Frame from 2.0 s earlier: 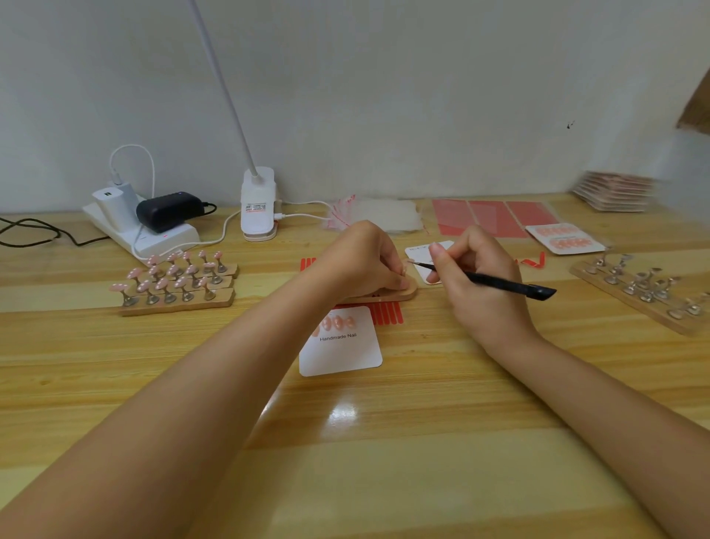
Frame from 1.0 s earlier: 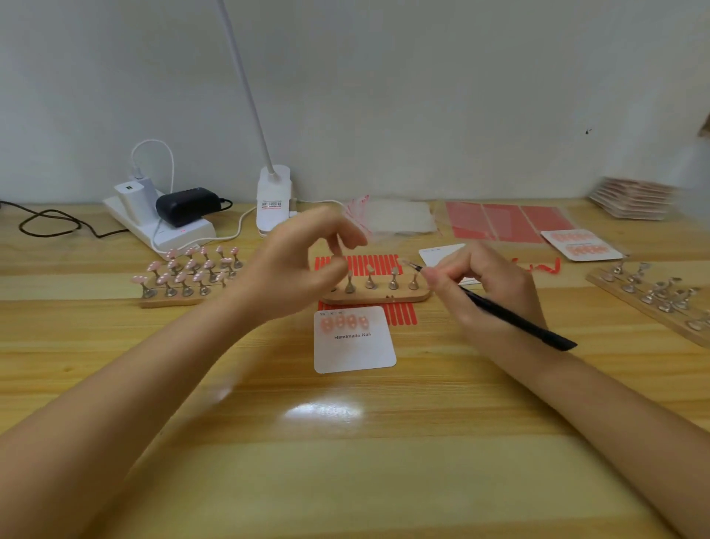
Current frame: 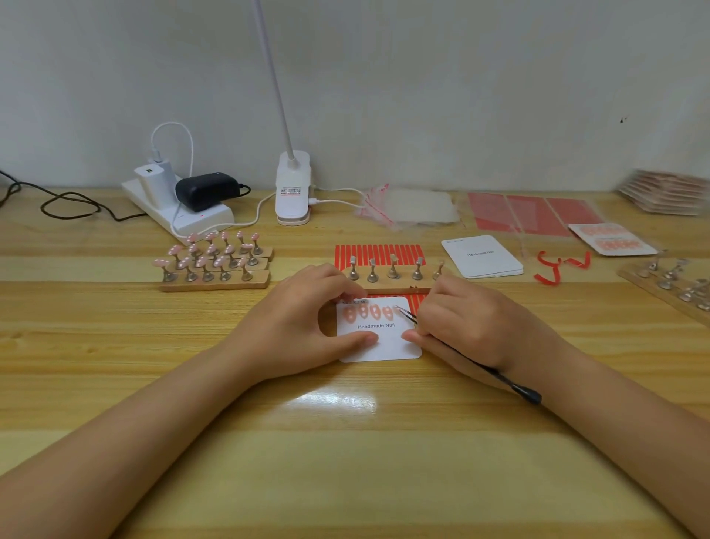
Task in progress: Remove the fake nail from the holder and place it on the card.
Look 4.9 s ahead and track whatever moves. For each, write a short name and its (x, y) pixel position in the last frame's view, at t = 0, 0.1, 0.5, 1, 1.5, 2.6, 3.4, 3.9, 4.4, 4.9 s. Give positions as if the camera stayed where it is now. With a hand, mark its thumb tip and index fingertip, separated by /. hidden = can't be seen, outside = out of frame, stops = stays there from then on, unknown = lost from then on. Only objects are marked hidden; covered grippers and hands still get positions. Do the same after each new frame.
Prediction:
black tweezers: (470, 358) (470, 359) (495, 363) (510, 321) (524, 296) (522, 292) (518, 296) (511, 295) (508, 298) (526, 296)
white Handmade Nail card with pink nails: (378, 329) (378, 329) (378, 327) (383, 327) (397, 304) (378, 315) (379, 316) (379, 315) (378, 313) (376, 309)
small pink fake nail: (398, 310) (398, 310) (397, 310) (405, 310) (433, 307) (398, 343) (400, 342) (401, 341) (400, 340) (398, 335)
left hand: (379, 335)/(371, 294) (383, 336)/(370, 295) (382, 331)/(370, 294) (388, 359)/(390, 277) (384, 316)/(381, 231) (378, 292)/(381, 280) (380, 292)/(381, 285) (379, 290)/(382, 279) (378, 287)/(384, 272) (376, 285)/(378, 275)
right hand: (407, 316)/(433, 327) (407, 316)/(433, 327) (416, 319)/(441, 330) (436, 268)/(429, 293) (440, 279)/(459, 280) (462, 264)/(454, 265) (451, 267)/(444, 263) (459, 264)/(447, 263) (456, 266)/(442, 264) (480, 246)/(460, 251)

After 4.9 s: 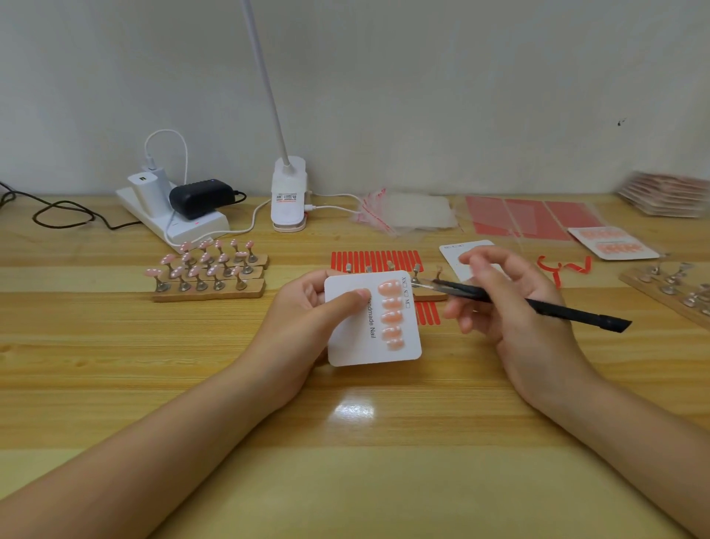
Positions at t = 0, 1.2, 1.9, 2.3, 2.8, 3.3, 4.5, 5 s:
black tweezers: (525, 304) (488, 311) (537, 297) (521, 305) (488, 317) (480, 318) (515, 308) (512, 310)
white Handmade Nail card with pink nails: (373, 318) (379, 332) (372, 323) (371, 323) (374, 326) (372, 326) (371, 307) (371, 307)
small pink fake nail: (395, 345) (397, 361) (393, 351) (392, 351) (395, 355) (388, 355) (393, 332) (393, 334)
left hand: (372, 293)/(374, 284) (398, 306)/(383, 296) (386, 312)/(376, 284) (382, 312)/(375, 282) (403, 320)/(384, 283) (399, 317)/(379, 285) (385, 315)/(386, 277) (384, 315)/(388, 279)
right hand: (477, 253)/(457, 259) (405, 295)/(442, 281) (475, 241)/(435, 266) (459, 291)/(435, 283) (407, 312)/(429, 295) (393, 311)/(422, 294) (451, 298)/(463, 290) (443, 298)/(454, 289)

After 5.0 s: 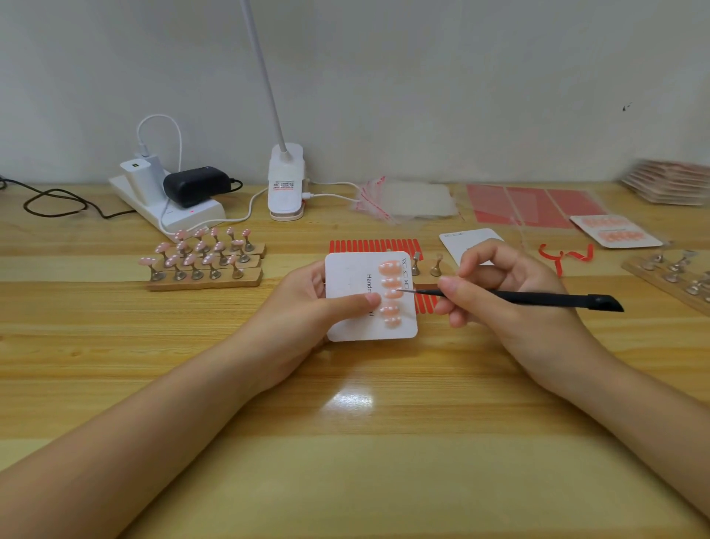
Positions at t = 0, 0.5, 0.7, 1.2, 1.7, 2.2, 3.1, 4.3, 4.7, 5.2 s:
black tweezers: (515, 297) (507, 296) (506, 296) (504, 297) (521, 293) (514, 295) (506, 320) (497, 292) (498, 295) (536, 291)
small pink fake nail: (393, 322) (393, 318) (393, 316) (394, 315) (383, 316) (378, 319) (389, 329) (392, 322) (384, 323) (376, 325)
left hand: (384, 303)/(388, 267) (382, 303)/(384, 264) (382, 302)/(386, 267) (381, 300)/(385, 267) (388, 295)/(384, 262) (388, 297)/(382, 266) (375, 283)/(387, 273) (373, 282)/(386, 274) (388, 286)/(390, 271) (389, 286)/(384, 268)
right hand: (445, 285)/(456, 276) (450, 281)/(453, 275) (450, 283)/(453, 277) (446, 284)/(453, 279) (460, 271)/(465, 272) (452, 275)/(455, 270) (419, 291)/(435, 293) (442, 277)/(451, 271) (439, 279)/(444, 273) (499, 228)/(463, 241)

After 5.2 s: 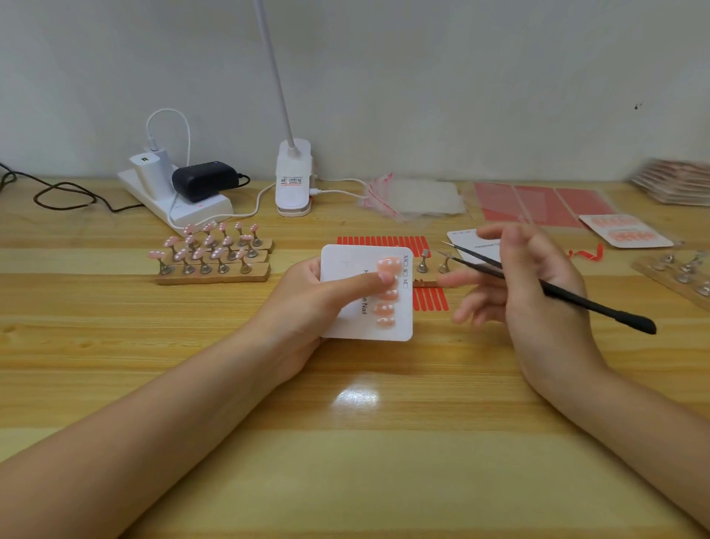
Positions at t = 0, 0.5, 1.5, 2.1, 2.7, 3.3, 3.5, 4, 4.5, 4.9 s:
black tweezers: (549, 289) (495, 308) (530, 288) (512, 286) (517, 287) (514, 288) (515, 288) (523, 288) (517, 290) (516, 290)
white Handmade Nail card with pink nails: (367, 292) (378, 294) (376, 283) (379, 285) (377, 284) (377, 282) (377, 280) (368, 276) stops
small pink fake nail: (385, 321) (399, 322) (401, 308) (404, 311) (403, 309) (403, 305) (403, 303) (395, 300) stops
left hand: (398, 282)/(394, 264) (402, 282)/(404, 279) (387, 314)/(396, 275) (390, 315)/(399, 276) (390, 313)/(397, 277) (390, 313)/(396, 277) (392, 307)/(406, 283) (400, 297)/(399, 268) (397, 292)/(396, 267) (392, 309)/(396, 273)
right hand: (512, 224)/(474, 238) (421, 302)/(447, 289) (466, 285)/(452, 284) (454, 276)/(460, 282) (457, 272)/(461, 271) (455, 273)/(460, 269) (456, 272)/(460, 270) (465, 267)/(462, 264) (457, 272)/(455, 270) (453, 273)/(451, 269)

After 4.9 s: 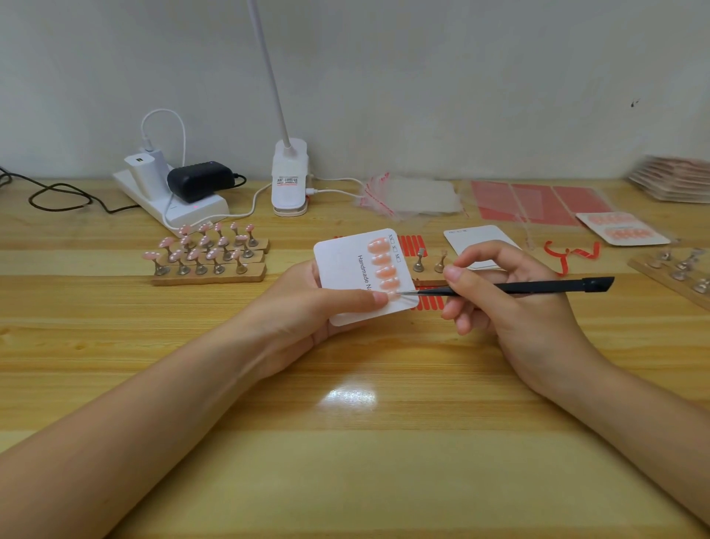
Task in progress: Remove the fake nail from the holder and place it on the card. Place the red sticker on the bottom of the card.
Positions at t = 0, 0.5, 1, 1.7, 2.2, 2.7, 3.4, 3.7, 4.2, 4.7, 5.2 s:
black tweezers: (510, 289) (508, 292) (506, 288) (510, 289) (496, 309) (511, 285) (498, 271) (452, 254) (508, 270) outside outside
white Handmade Nail card with pink nails: (365, 277) (368, 279) (366, 278) (361, 278) (364, 283) (400, 252) (383, 334) (389, 342) (411, 334) stops
small pink fake nail: (394, 296) (393, 299) (394, 294) (394, 301) (393, 306) (436, 269) (413, 322) (416, 324) (429, 313) stops
wooden nail holder with five metal stands: (395, 273) (395, 273) (395, 273) (395, 273) (395, 273) (395, 273) (395, 273) (399, 270) (458, 268) (701, 296) outside
left hand: (387, 308)/(391, 273) (387, 313)/(391, 272) (383, 306)/(391, 267) (389, 306)/(389, 267) (395, 315)/(391, 273) (408, 305)/(424, 290) (363, 298)/(366, 249) (370, 311)/(387, 268) (373, 366)/(395, 379) (390, 358)/(411, 368) (392, 354)/(412, 367)
right hand: (448, 272)/(446, 268) (442, 276)/(445, 271) (451, 275)/(451, 269) (452, 271)/(449, 267) (407, 294)/(426, 298) (447, 266)/(460, 266) (443, 284)/(468, 257) (409, 291)/(429, 249) (457, 294)/(488, 261) (652, 325)/outside (667, 301)/outside

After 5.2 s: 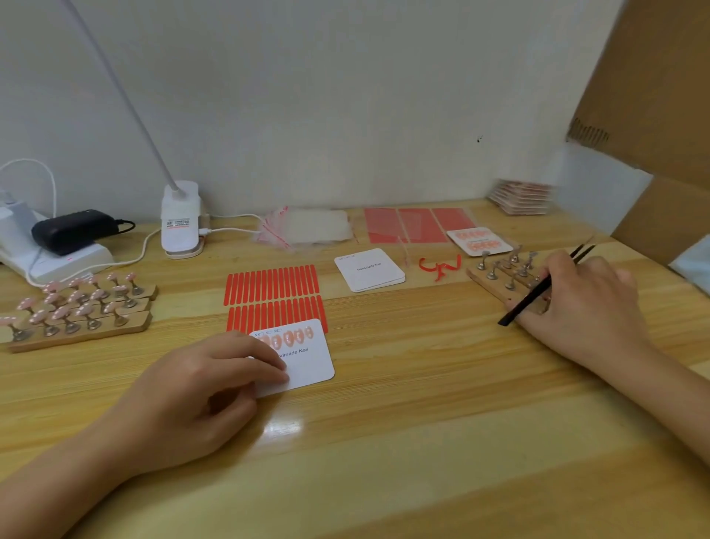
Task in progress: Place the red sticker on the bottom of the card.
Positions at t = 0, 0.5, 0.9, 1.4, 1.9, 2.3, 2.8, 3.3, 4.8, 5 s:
black tweezers: (544, 284) (451, 270) (336, 263) (277, 281) (273, 294) (325, 239) (361, 244) (344, 326) (348, 301) (348, 300)
wooden nail holder with five metal stands: (511, 291) (376, 285) stops
red sticker strip: (227, 290) (227, 290) (227, 290) (227, 290) (225, 288) (256, 242) (285, 242) (263, 293) (270, 300) (275, 303)
left hand: (259, 385)/(288, 393) (262, 391)/(282, 403) (210, 312)/(219, 295) (215, 316)/(218, 306) (216, 318)/(222, 305) (214, 317)/(221, 304) (211, 307)/(215, 302) (239, 296)/(256, 296) (234, 311)/(245, 325) (238, 313)/(246, 327)
right hand: (501, 299)/(538, 275) (405, 226)/(409, 274) (269, 254)/(266, 268) (214, 299)/(236, 295) (215, 302)/(237, 304) (272, 219)/(284, 235) (309, 218)/(317, 234) (270, 294)/(284, 307) (285, 280)/(316, 284) (288, 282)/(314, 288)

